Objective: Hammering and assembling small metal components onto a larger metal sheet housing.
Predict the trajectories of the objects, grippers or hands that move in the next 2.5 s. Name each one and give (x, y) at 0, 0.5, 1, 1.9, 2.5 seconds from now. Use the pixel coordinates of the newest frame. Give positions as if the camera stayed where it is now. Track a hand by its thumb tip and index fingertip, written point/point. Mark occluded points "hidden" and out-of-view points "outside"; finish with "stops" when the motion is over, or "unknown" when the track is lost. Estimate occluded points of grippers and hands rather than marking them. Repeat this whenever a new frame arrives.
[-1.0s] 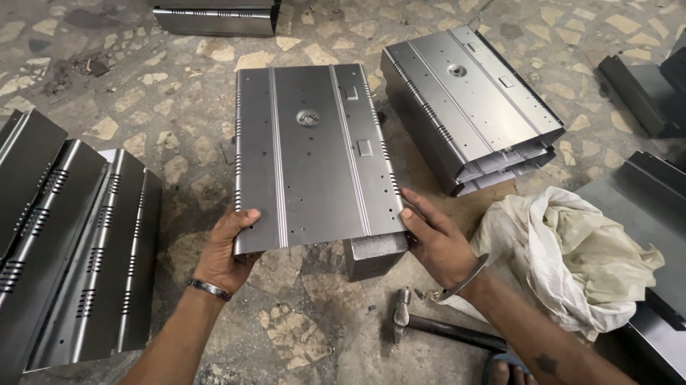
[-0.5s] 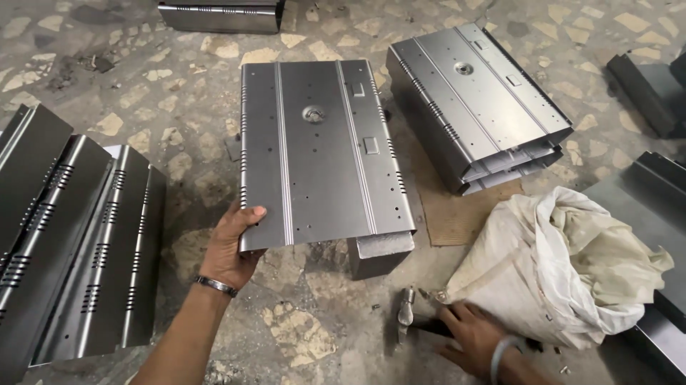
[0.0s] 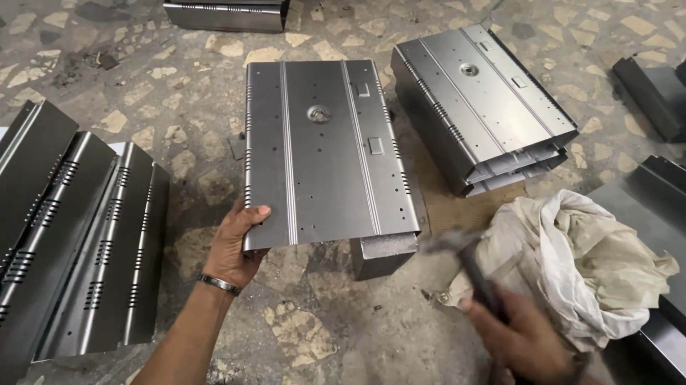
hammer with dark handle: (477, 278) (459, 223) (449, 238) (468, 204) (483, 175)
right hand: (465, 305)/(474, 310) (457, 256)/(482, 269) (455, 265)/(476, 276) (511, 233)/(520, 234) (473, 231)/(490, 239)

